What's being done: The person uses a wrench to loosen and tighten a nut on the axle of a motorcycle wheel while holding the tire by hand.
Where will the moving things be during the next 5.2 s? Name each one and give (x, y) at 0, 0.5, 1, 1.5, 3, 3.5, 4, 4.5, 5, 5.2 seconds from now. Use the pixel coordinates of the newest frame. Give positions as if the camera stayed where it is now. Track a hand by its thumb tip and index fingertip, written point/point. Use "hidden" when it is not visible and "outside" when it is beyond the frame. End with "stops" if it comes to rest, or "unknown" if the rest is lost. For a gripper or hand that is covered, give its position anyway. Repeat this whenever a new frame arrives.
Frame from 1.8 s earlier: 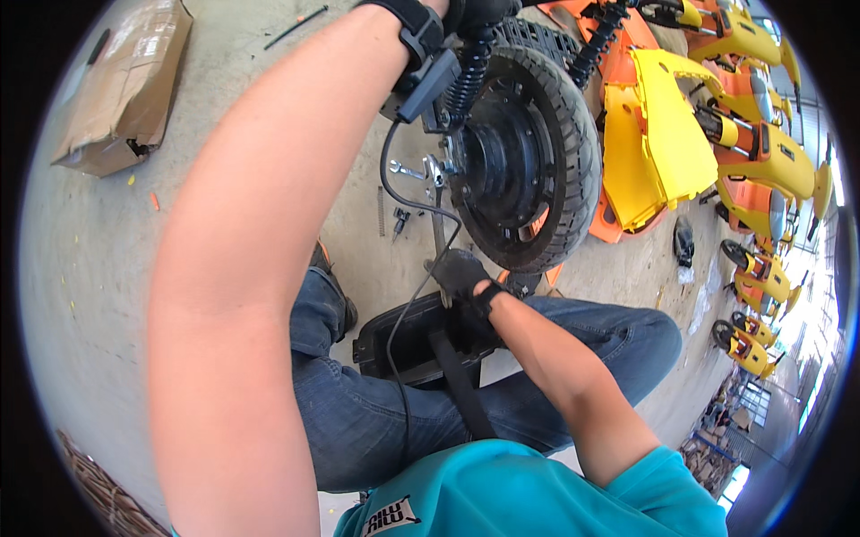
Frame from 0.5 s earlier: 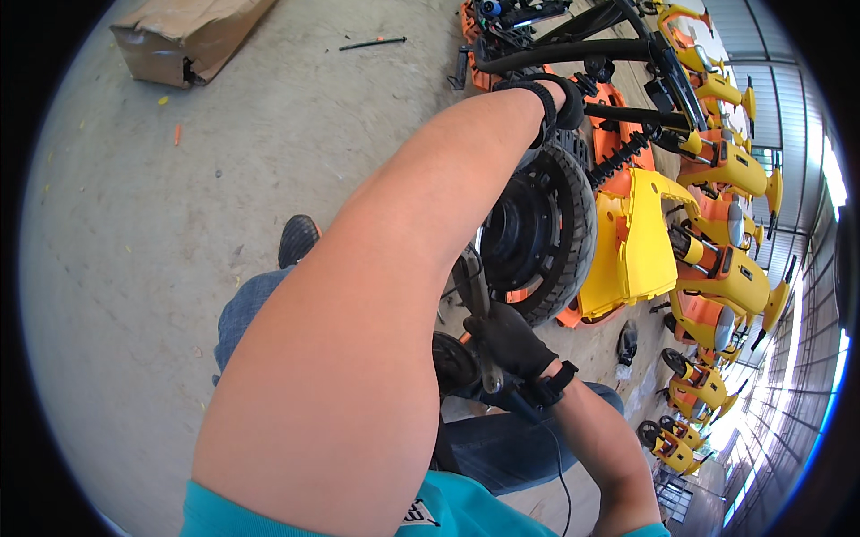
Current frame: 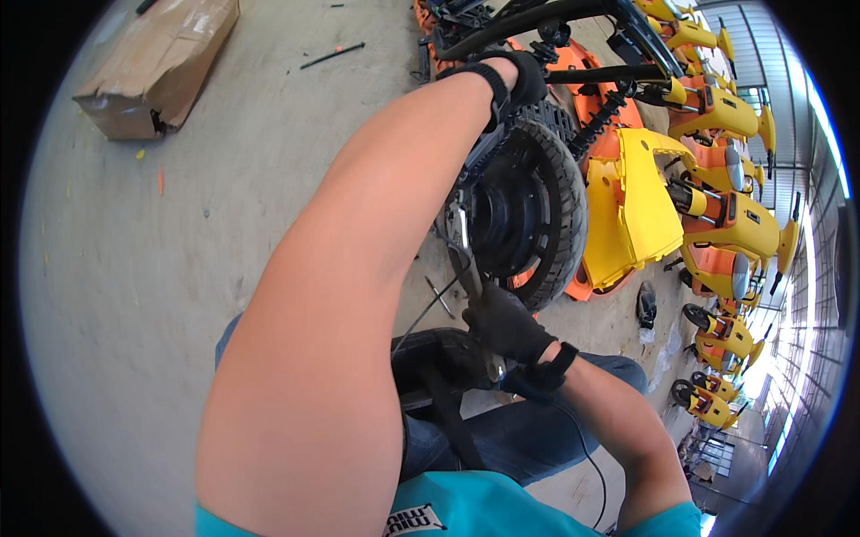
large adjustable wrench with dark handle: (472, 279) (460, 279) (466, 277) (473, 278) (567, 270) (564, 268) (562, 270) (565, 269) (513, 310) (496, 312)
left hand: (523, 101)/(524, 93) (513, 97)/(514, 90) (518, 91)/(494, 83) (513, 86)/(511, 89) (579, 215)/(575, 197) (566, 214)/(567, 200) (577, 213)/(565, 202) (575, 215)/(569, 202) (449, 107)/(420, 106) (451, 123)/(426, 93)
right hand: (469, 321)/(478, 319) (460, 315)/(467, 311) (458, 321)/(462, 315) (471, 307)/(478, 302) (548, 327)/(532, 292) (550, 326)/(536, 303) (546, 324)/(533, 311) (538, 325)/(529, 307) (520, 356)/(509, 317) (503, 353)/(492, 319)

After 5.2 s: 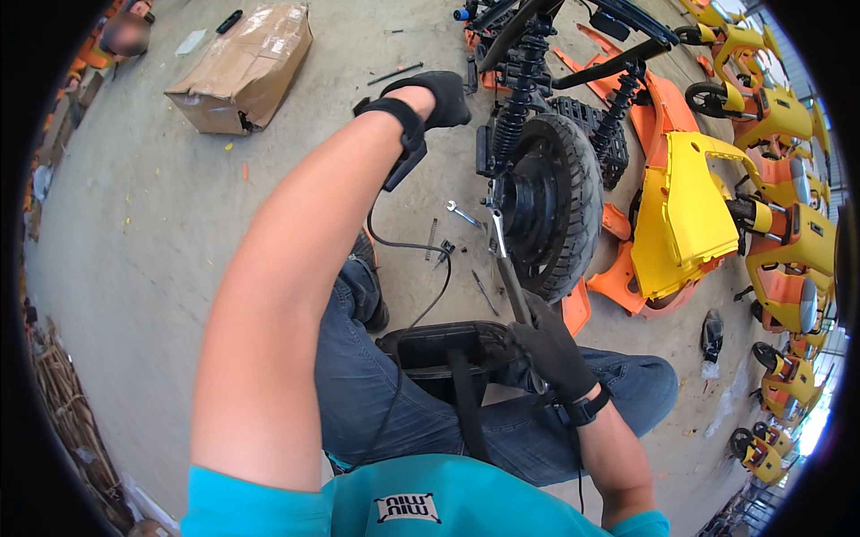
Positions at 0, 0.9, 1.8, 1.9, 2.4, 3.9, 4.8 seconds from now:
large adjustable wrench with dark handle: (512, 287) (502, 262) (494, 256) (494, 255) (495, 270) (469, 275) (464, 262)
left hand: (471, 117)/(453, 95) (550, 84)/(530, 69) (550, 87)/(532, 67) (550, 85)/(537, 72) (545, 72)/(544, 65) (498, 69)/(498, 71) (514, 64)/(519, 67)
right hand: (514, 328)/(510, 297) (498, 289)/(500, 274) (486, 279)/(495, 268) (486, 279)/(495, 267) (477, 302)/(481, 288) (452, 308)/(463, 301) (447, 302)/(463, 296)

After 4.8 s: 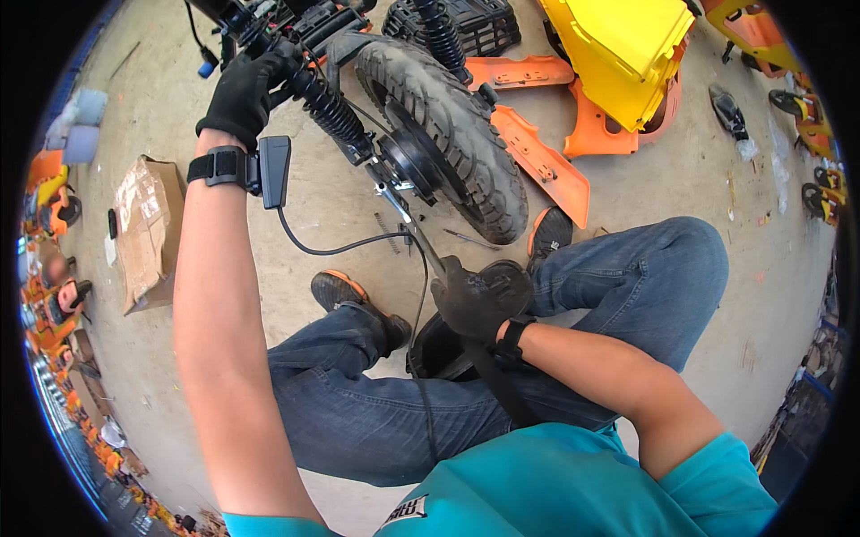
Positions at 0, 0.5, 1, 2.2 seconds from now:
large adjustable wrench with dark handle: (421, 242) (421, 240) (428, 270) (453, 271)
left hand: (279, 54)/(289, 47) (278, 55)/(286, 49) (287, 66)/(289, 54) (304, 61)/(312, 58)
right hand: (433, 289)/(443, 272) (432, 290)/(442, 270) (436, 313)/(442, 299) (476, 317)/(471, 310)

